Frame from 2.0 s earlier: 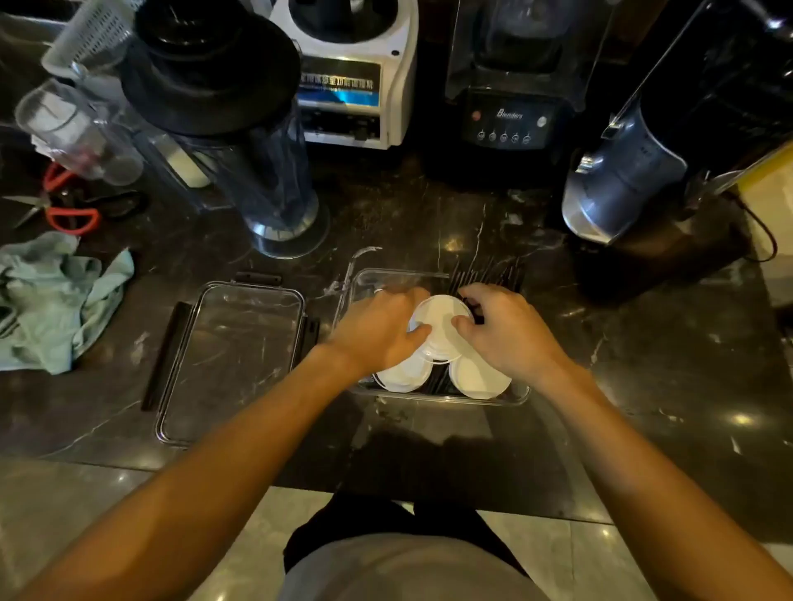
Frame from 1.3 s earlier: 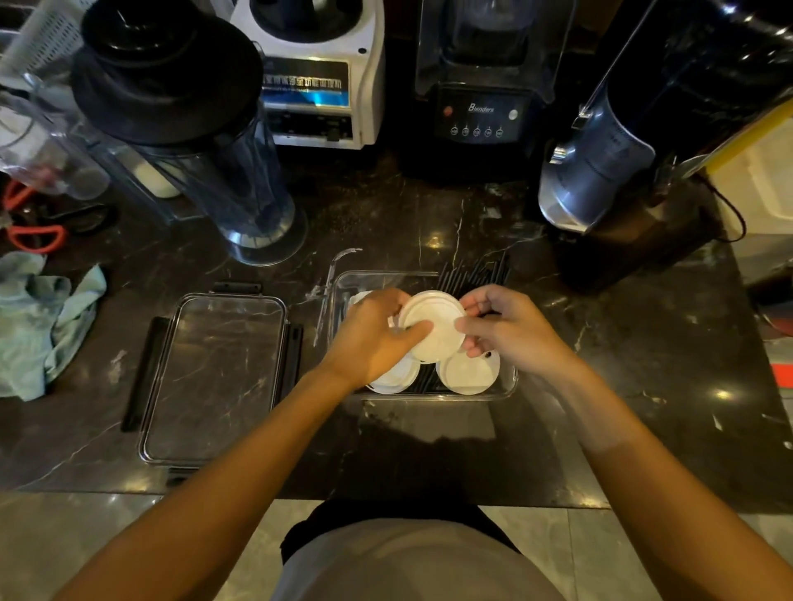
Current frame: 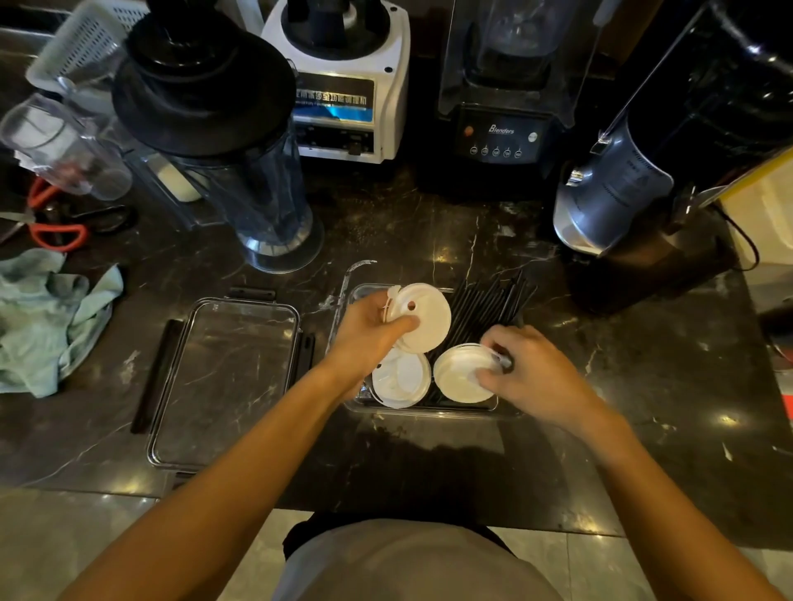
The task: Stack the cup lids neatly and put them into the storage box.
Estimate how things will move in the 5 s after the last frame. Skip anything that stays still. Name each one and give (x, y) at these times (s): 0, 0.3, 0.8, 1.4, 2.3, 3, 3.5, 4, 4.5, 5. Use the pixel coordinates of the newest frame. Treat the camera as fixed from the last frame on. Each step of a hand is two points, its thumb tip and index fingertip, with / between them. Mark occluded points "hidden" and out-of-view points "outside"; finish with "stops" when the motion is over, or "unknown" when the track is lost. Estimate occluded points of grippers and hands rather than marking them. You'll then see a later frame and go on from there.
white cup lid: (467, 373) (473, 362) (456, 353) (445, 351) (242, 332) (250, 337) stops
white cup lid: (380, 326) (380, 326) (380, 326) (380, 326) (380, 326) (380, 326) (380, 326) (388, 330) (396, 323) (429, 326)
left hand: (417, 320)/(415, 300) (430, 317)/(434, 311) (449, 354)/(463, 333) (436, 349)/(441, 325) (222, 337)/(214, 336) (236, 340)/(215, 332) (357, 305)/(350, 292) (378, 357)/(378, 330) (388, 339)/(375, 320) (416, 314)/(422, 310)
right hand: (475, 374)/(479, 360) (479, 348)/(466, 325) (452, 335)/(459, 286) (460, 337)/(459, 327) (258, 314)/(258, 307) (264, 314)/(273, 304) (393, 301)/(399, 292) (386, 324)/(406, 339) (416, 315)/(415, 315) (447, 316)/(441, 305)

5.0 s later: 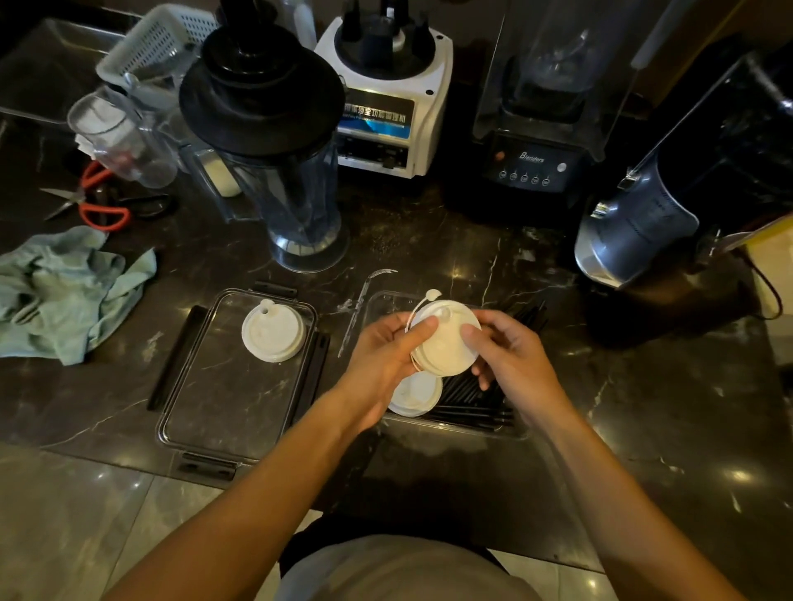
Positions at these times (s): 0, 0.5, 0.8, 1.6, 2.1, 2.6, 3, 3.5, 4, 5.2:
white cup lid: (445, 337) (429, 327) (404, 320) (418, 317) (417, 324) (408, 334) (381, 326) (285, 318) (276, 330) (271, 327)
left hand: (433, 324)/(439, 322) (404, 330)/(410, 323) (380, 323)/(390, 315) (385, 302)/(406, 296) (384, 312)/(406, 312) (396, 324)/(412, 319) (360, 311)/(379, 302) (257, 319)/(263, 319) (257, 326)/(252, 328) (397, 378)/(410, 361)
right hand: (464, 330)/(458, 319) (445, 327)/(451, 326) (427, 313)/(417, 306) (396, 358)/(447, 282) (401, 370)/(435, 288) (400, 377)/(428, 290) (411, 310)/(400, 304) (300, 296)/(300, 300) (294, 310)/(291, 314) (408, 373)/(409, 367)

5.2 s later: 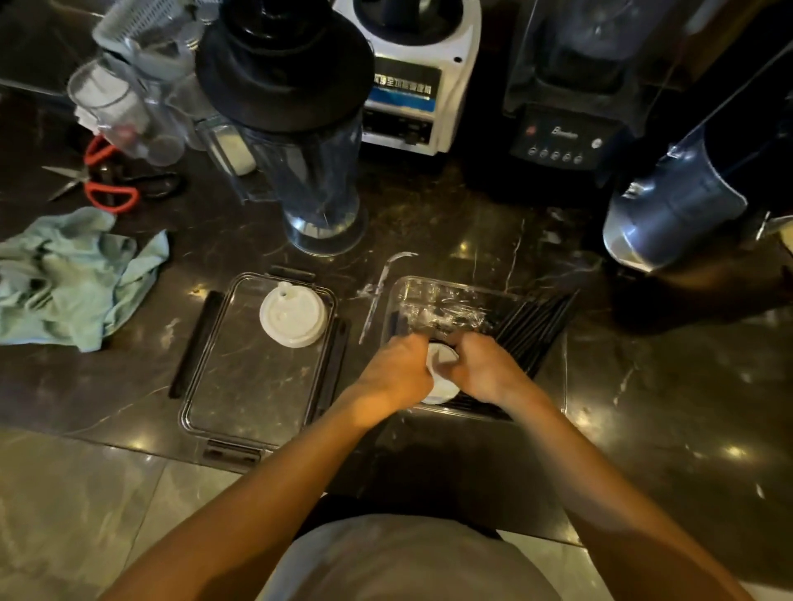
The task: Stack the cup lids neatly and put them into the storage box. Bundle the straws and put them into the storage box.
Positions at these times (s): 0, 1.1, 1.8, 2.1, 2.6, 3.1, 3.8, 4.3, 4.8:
white cup lid: (439, 373) (368, 302) (296, 314) (299, 317) (295, 313) stops
large bundle of black straws: (527, 335) (527, 335) (527, 335) (527, 335) (527, 335) (527, 335) (518, 336) (494, 327) (460, 288)
left hand: (423, 367)/(436, 349) (336, 300)/(334, 291) (273, 307)/(266, 309) (276, 312)/(267, 310) (275, 307)/(261, 308) (421, 288)/(416, 276) (510, 396)/(496, 352) (488, 369)/(488, 354) (466, 321)/(460, 314)
right hand: (434, 361)/(434, 354) (379, 286)/(378, 279) (306, 291)/(312, 287) (311, 300)/(316, 293) (305, 294)/(317, 292) (472, 290)/(471, 294) (507, 359)/(508, 346) (519, 369)/(501, 349) (470, 406)/(466, 342)

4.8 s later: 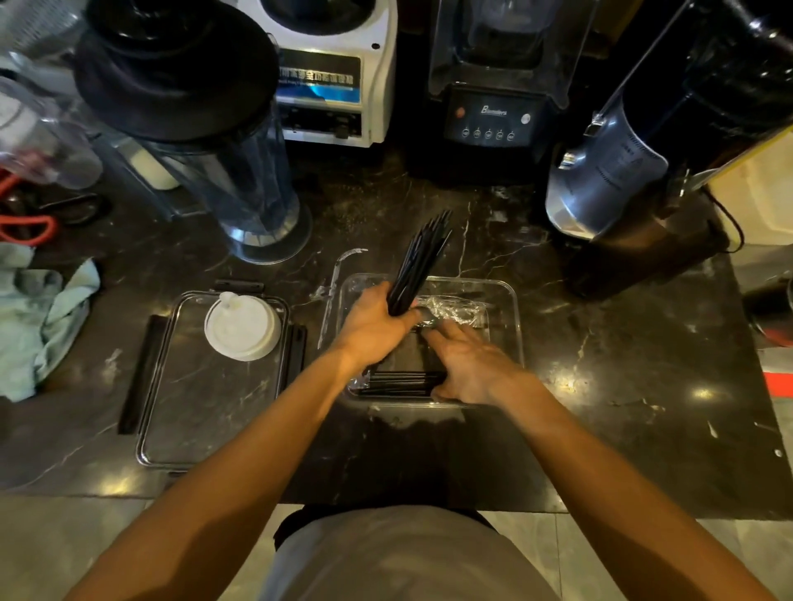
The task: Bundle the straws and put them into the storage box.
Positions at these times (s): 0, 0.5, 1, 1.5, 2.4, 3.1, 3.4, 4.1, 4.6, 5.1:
large bundle of black straws: (409, 279) (385, 270) (379, 270) (351, 260) (317, 273) (330, 279) (318, 285) (303, 304) (264, 410) (241, 442)
small bundle of black straws: (403, 383) (403, 383) (404, 383) (408, 374) (448, 311) (398, 329) hidden hidden hidden hidden
left hand: (418, 311)/(412, 305) (403, 297)/(400, 291) (398, 296)/(393, 289) (377, 281)/(373, 273) (355, 277)/(351, 279) (378, 271)/(371, 279) (347, 261)/(351, 260) (342, 280)/(345, 283) (320, 390)/(319, 387) (287, 386)/(285, 383)
right hand: (434, 394)/(424, 331) (450, 389)/(428, 335) (436, 390)/(417, 343) (433, 363)/(423, 355) (421, 308)/(413, 320) (370, 331)/(363, 323) (402, 295)/(389, 306) (410, 262)/(367, 283) (218, 260)/(201, 302) (181, 362)/(179, 372)

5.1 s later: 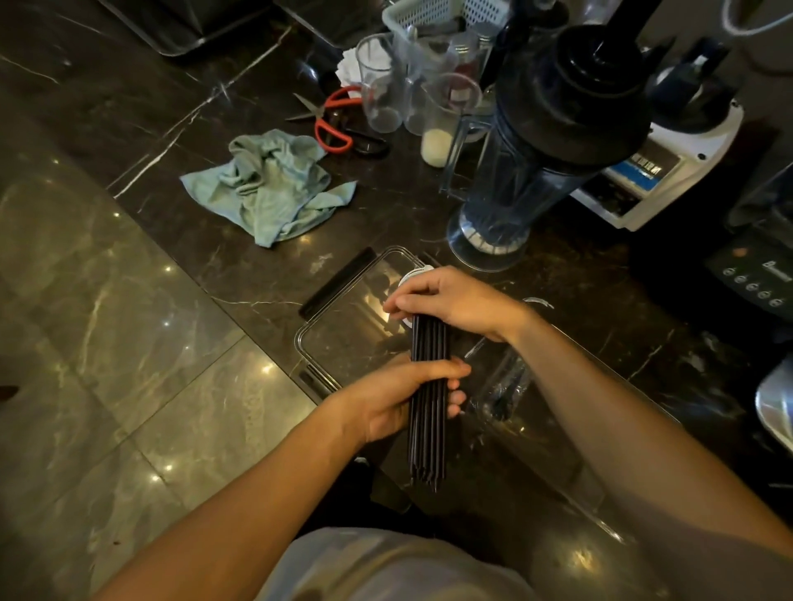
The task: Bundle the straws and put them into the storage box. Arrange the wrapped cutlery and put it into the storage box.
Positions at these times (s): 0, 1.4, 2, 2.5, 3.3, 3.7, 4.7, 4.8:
large bundle of black straws: (429, 390) (377, 319) (387, 335) (391, 341) (396, 337) (395, 337) (378, 325) (378, 325)
left hand: (468, 374)/(467, 370) (349, 284)/(338, 265) (370, 307)/(362, 281) (377, 307)/(373, 285) (373, 350)/(397, 299) (373, 351)/(396, 289) (538, 374)/(549, 355) (540, 371)/(553, 360)
right hand: (400, 298)/(388, 303) (403, 360)/(417, 337) (398, 366)/(428, 337) (391, 378)/(430, 342) (397, 371)/(433, 343) (395, 368)/(433, 335) (557, 425)/(542, 407) (546, 425)/(524, 385)

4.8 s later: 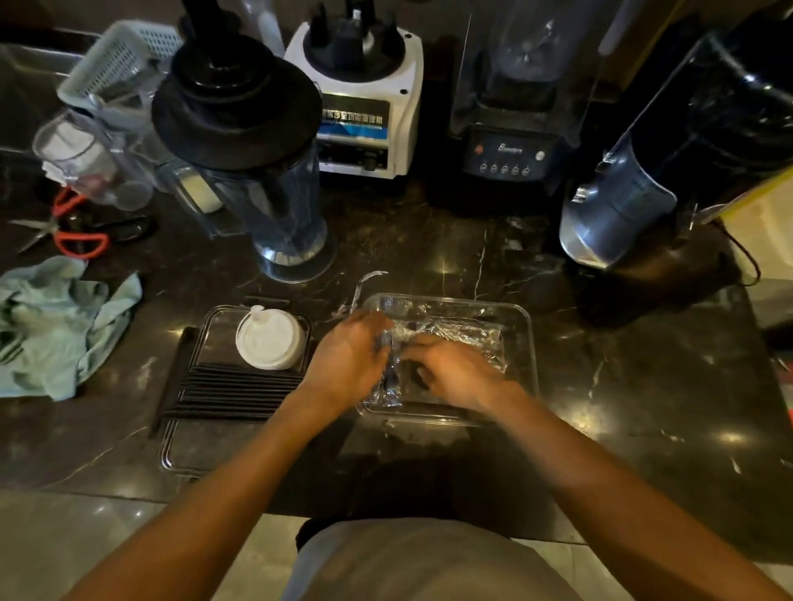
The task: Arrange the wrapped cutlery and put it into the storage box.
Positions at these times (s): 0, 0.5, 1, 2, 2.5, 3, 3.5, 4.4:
plastic-wrapped black cutlery: (389, 372) (343, 313) (440, 326) (401, 344) (392, 336) (382, 332) (386, 333) (414, 349)
plastic-wrapped black cutlery: (486, 344) (486, 344) (474, 347) (449, 354) (481, 347) (444, 352) (461, 356) (460, 352)
left hand: (386, 341)/(392, 325) (355, 311)/(361, 301) (445, 308)/(441, 316) (408, 325)/(414, 313) (404, 325)/(407, 312) (392, 318)/(397, 308) (393, 317)/(400, 307) (425, 311)/(438, 322)
right hand: (428, 376)/(394, 357) (409, 365)/(396, 359) (443, 329)/(439, 341) (462, 359)/(460, 359) (469, 332)/(469, 343) (453, 365)/(454, 354) (452, 362)/(445, 352) (450, 353)/(448, 350)

